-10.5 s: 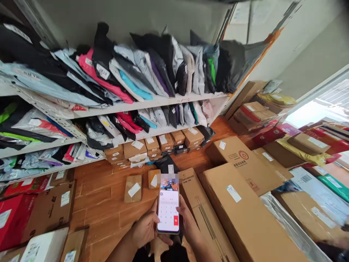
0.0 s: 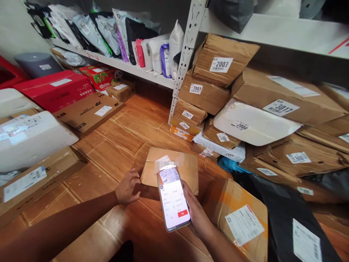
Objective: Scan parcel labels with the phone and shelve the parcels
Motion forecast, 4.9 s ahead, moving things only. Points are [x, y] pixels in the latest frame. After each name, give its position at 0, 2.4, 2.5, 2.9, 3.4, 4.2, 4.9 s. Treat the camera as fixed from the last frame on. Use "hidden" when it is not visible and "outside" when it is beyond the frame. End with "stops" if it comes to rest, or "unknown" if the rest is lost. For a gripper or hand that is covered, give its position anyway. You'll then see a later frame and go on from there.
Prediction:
flat brown cardboard parcel with white label: [170, 170] [195, 168] [195, 168] [195, 168] [195, 168] [195, 168] hidden

